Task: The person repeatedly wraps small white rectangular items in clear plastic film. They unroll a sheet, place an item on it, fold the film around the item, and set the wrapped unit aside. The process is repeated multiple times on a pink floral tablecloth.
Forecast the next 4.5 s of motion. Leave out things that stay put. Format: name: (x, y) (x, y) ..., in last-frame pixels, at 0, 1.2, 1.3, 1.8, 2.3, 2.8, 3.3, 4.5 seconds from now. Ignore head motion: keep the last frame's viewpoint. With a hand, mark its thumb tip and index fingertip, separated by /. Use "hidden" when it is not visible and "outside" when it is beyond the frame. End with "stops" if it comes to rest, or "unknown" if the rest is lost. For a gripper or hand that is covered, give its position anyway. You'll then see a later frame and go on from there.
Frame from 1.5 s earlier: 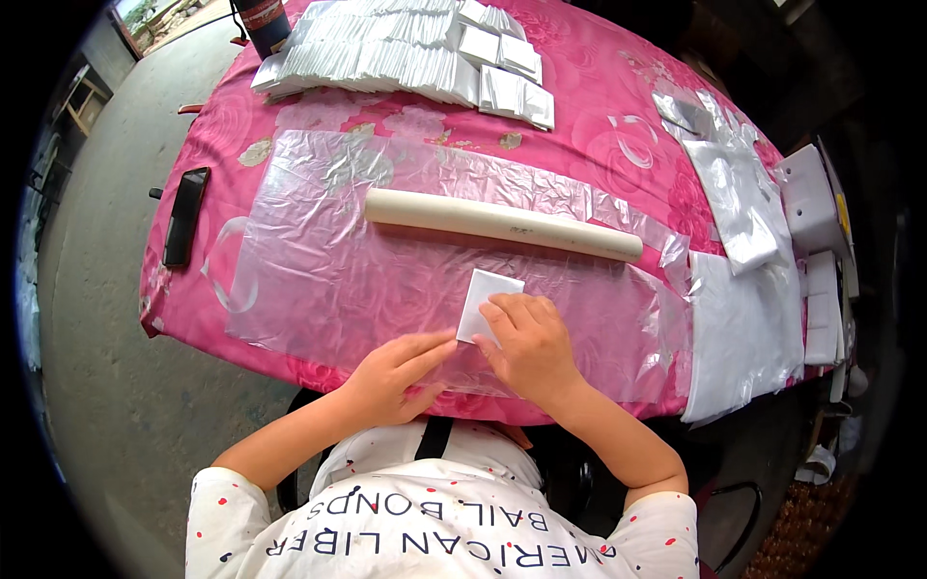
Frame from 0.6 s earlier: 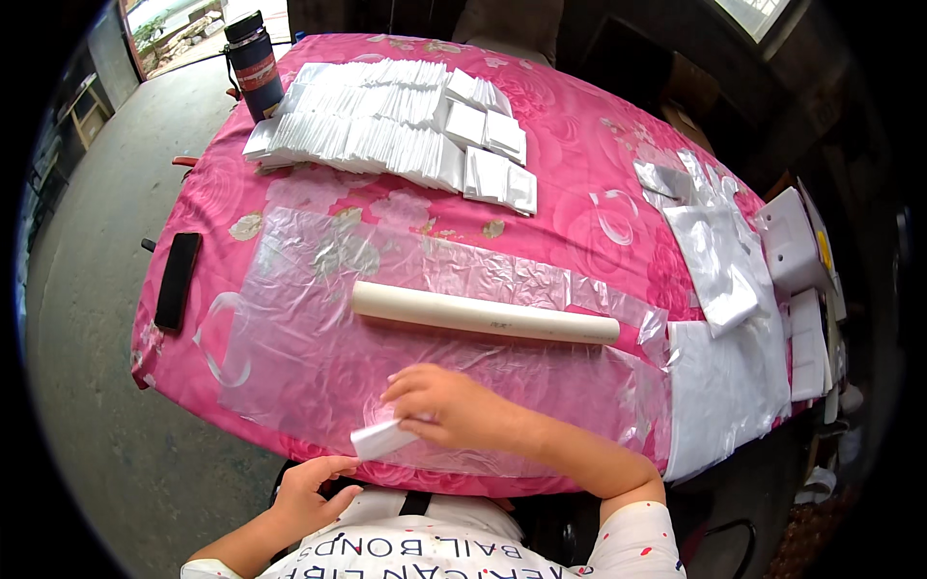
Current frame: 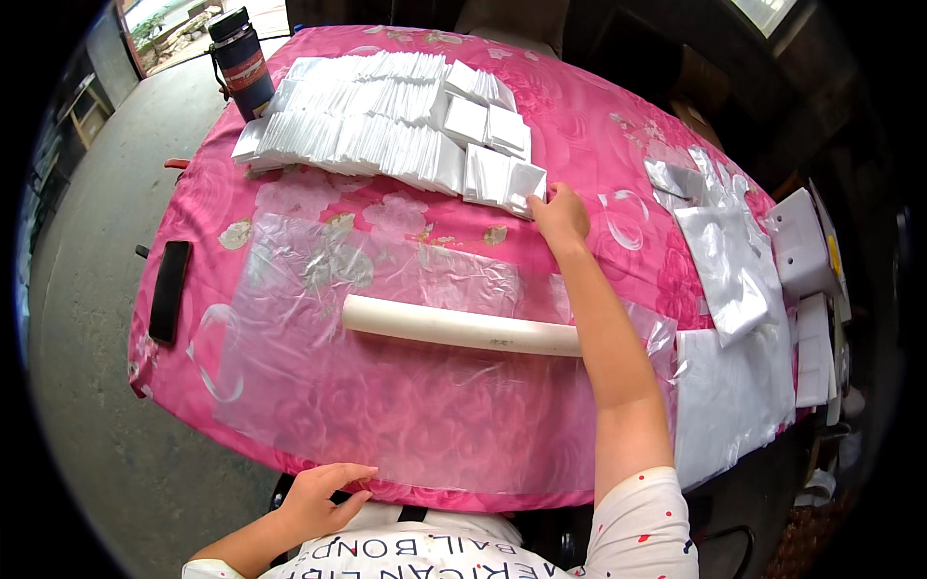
white plastic pipe: (475, 330) (511, 393) (506, 391) (522, 404) (546, 421) (546, 421) (546, 421) (532, 421)
clear plastic bag: (427, 366) (427, 366) (427, 366) (427, 366) (428, 350) (413, 343) (420, 353) (397, 350)
left hand: (364, 495)/(373, 471) (350, 390)/(348, 328) (374, 412)/(376, 347) (521, 472)/(540, 410) (514, 472)/(515, 435) (493, 478)/(477, 463) (474, 440)/(469, 438) (498, 429)/(511, 385)
right hand: (532, 196)/(551, 193) (540, 452)/(570, 416) (593, 430)/(619, 400) (695, 413)/(704, 409) (493, 510)/(499, 477) (469, 487)/(484, 470) (717, 419)/(717, 417) (494, 531)/(502, 523)

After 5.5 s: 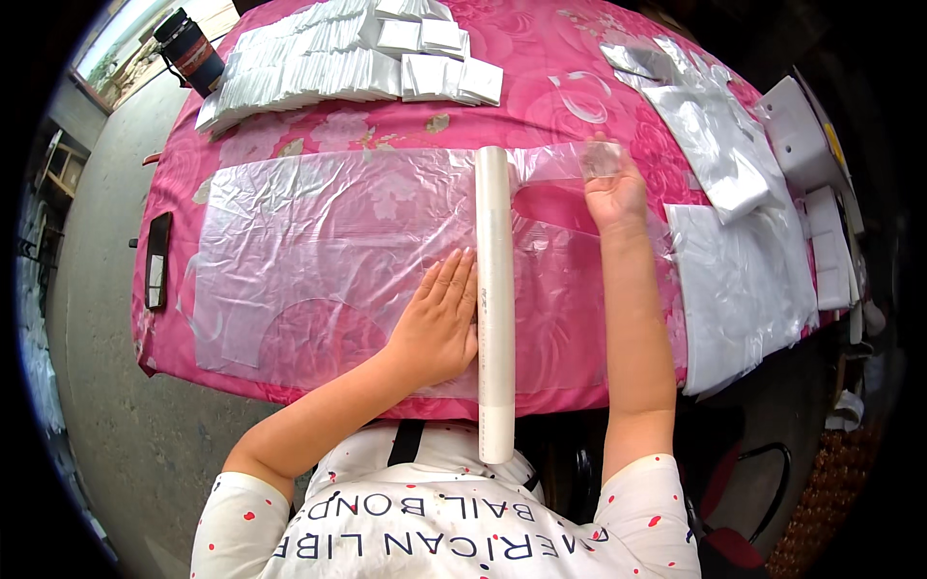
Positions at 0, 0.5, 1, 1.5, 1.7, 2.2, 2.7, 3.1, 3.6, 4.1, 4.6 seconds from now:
white plastic pipe: (497, 301) (497, 301) (497, 301) (497, 301) (497, 301) (495, 305) (272, 312) (238, 289) (211, 280) (309, 211) (320, 255)
clear plastic bag: (384, 272) (385, 270) (359, 270) (353, 271) (362, 269) (361, 273) (245, 281) (242, 266) (233, 257) (327, 206) (336, 238)
left hand: (471, 322)/(472, 267) (477, 322)/(477, 267) (326, 281)/(351, 241) (353, 288)/(340, 259) (335, 287)/(318, 249) (285, 303)/(246, 264) (184, 340)/(187, 315) (256, 396)/(211, 362) (231, 441)/(269, 394) (315, 365)/(305, 321) (310, 424)/(365, 380)
right hand: (623, 148)/(609, 138) (787, 151)/(774, 129) (370, 341)/(363, 303) (513, 212)/(570, 111) (774, 217)/(750, 217) (505, 380)/(494, 315) (273, 471)/(249, 428) (228, 319)/(216, 284) (178, 262)/(196, 237) (247, 270)/(272, 235) (269, 273)/(291, 223)

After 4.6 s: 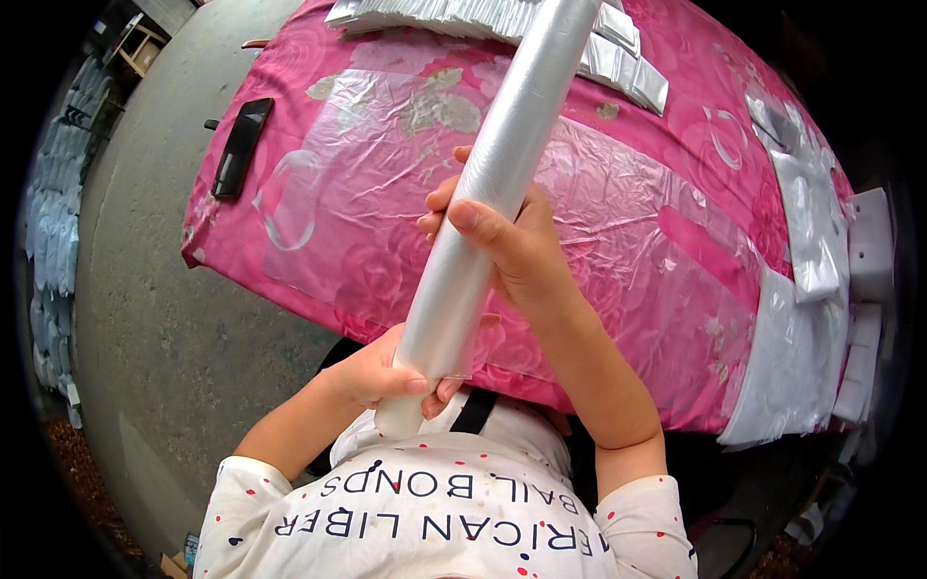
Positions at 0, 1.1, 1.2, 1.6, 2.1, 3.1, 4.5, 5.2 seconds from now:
white plastic pipe: (488, 200) (447, 313) (447, 313) (455, 312) (468, 347) (543, 253) (576, 185) (575, 200)
clear plastic bag: (494, 185) (462, 297) (462, 297) (477, 288) (614, 241) (576, 228) (552, 269) (551, 287)
left hand: (429, 385)/(481, 344) (378, 375)/(417, 401) (377, 375)/(417, 402) (391, 383)/(417, 397) (359, 435)/(378, 425) (493, 404)/(533, 330) (507, 396)/(549, 376) (495, 373)/(536, 330)
right hand: (454, 202)/(458, 153) (558, 186)/(549, 193) (554, 192)/(546, 202) (561, 202)/(556, 207) (699, 170)/(693, 171) (647, 153)/(643, 152) (617, 214)/(611, 177) (553, 351)/(543, 322)

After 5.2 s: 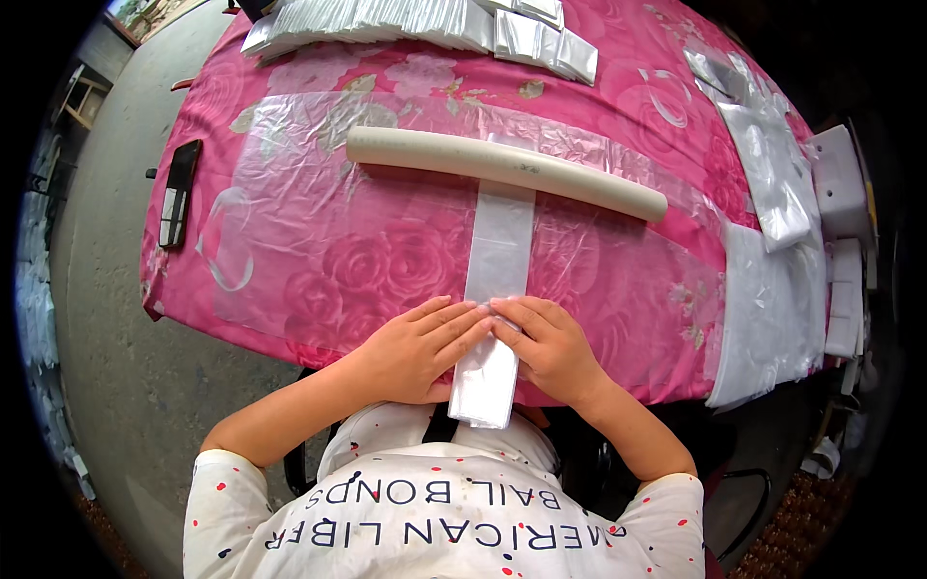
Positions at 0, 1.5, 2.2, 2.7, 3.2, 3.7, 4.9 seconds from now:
clear plastic bag: (497, 282) (505, 242) (500, 322) (506, 321) (506, 320) (500, 326) (500, 286)
left hand: (456, 379)/(488, 329) (469, 298)/(496, 262) (464, 368)/(491, 347) (474, 385)/(482, 378) (471, 388)/(487, 379) (463, 374)/(487, 355) (471, 303)/(465, 242)
right hand: (511, 346)/(494, 320) (545, 280)/(515, 252) (523, 361)/(513, 346) (524, 374)/(517, 368) (523, 377)/(517, 365) (520, 373)/(508, 356) (523, 292)/(525, 310)

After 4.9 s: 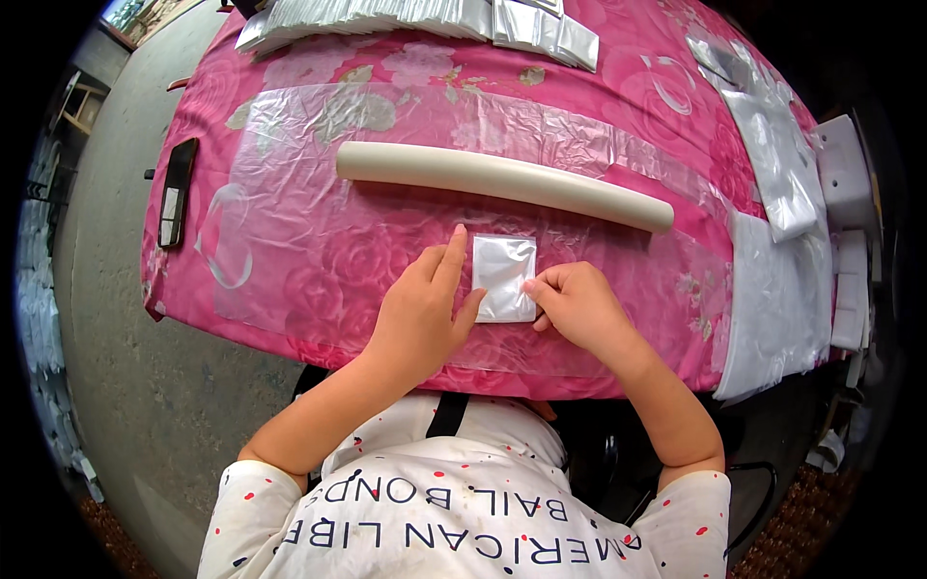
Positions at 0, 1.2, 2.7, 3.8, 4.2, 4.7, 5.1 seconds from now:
white plastic pipe: (508, 178) (508, 178) (508, 178) (555, 277) (567, 280) (584, 274) (569, 279)
clear plastic bag: (504, 278) (497, 275) (639, 100) stops
clear plastic bag: (435, 229) (435, 229) (435, 229) (435, 229) (435, 229) (508, 237) (444, 233)
left hand: (475, 296)/(467, 233) (455, 382)/(432, 294) (405, 310)/(413, 287) (550, 328)/(560, 240) (565, 328)/(581, 245) (553, 355)/(558, 304) (305, 262)/(310, 245)
right hand: (528, 284)/(530, 303) (468, 292)/(493, 222) (645, 96)/(670, 84) (715, 315)/(741, 297) (746, 321)/(753, 319) (511, 424)/(518, 380) (539, 417)/(575, 390)

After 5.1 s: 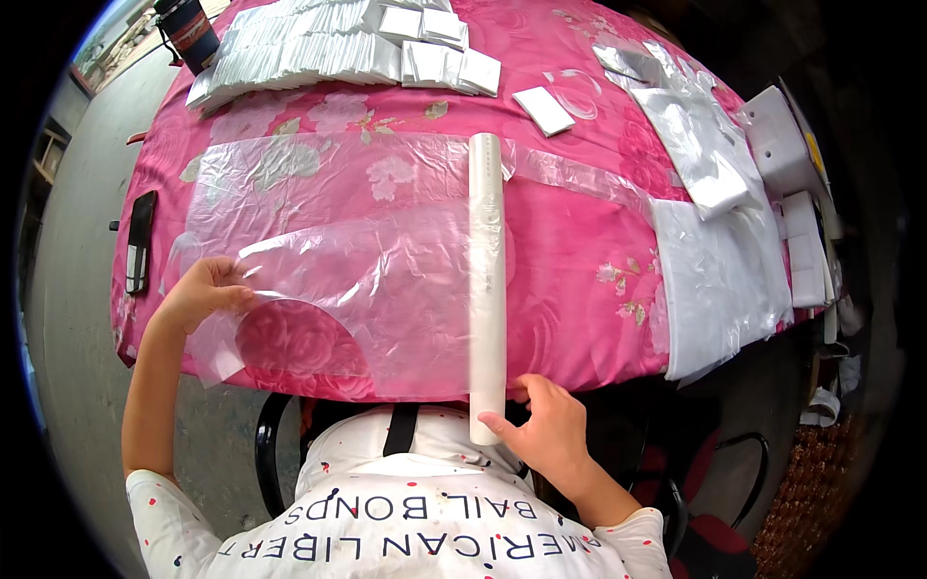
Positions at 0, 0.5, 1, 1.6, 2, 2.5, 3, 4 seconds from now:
white plastic pipe: (487, 287) (490, 287) (484, 288) (489, 288) (489, 288) (489, 288) (455, 285) (222, 265)
clear plastic bag: (377, 263) (363, 264) (355, 253) (363, 259) (362, 249) (343, 253) (325, 250) (239, 245)
left hand: (254, 296)/(257, 282) (335, 282)/(344, 235) (460, 310)/(461, 259) (466, 310)/(467, 260) (478, 314)/(473, 261) (445, 224)/(448, 196) (382, 156)/(404, 163) (245, 390)/(191, 349)
right hand: (480, 418)/(514, 390) (475, 417)/(484, 415) (485, 369)/(497, 387) (572, 123)/(547, 109) (248, 236)/(276, 191) (487, 278)/(491, 229) (457, 320)/(444, 251) (194, 281)/(196, 254)

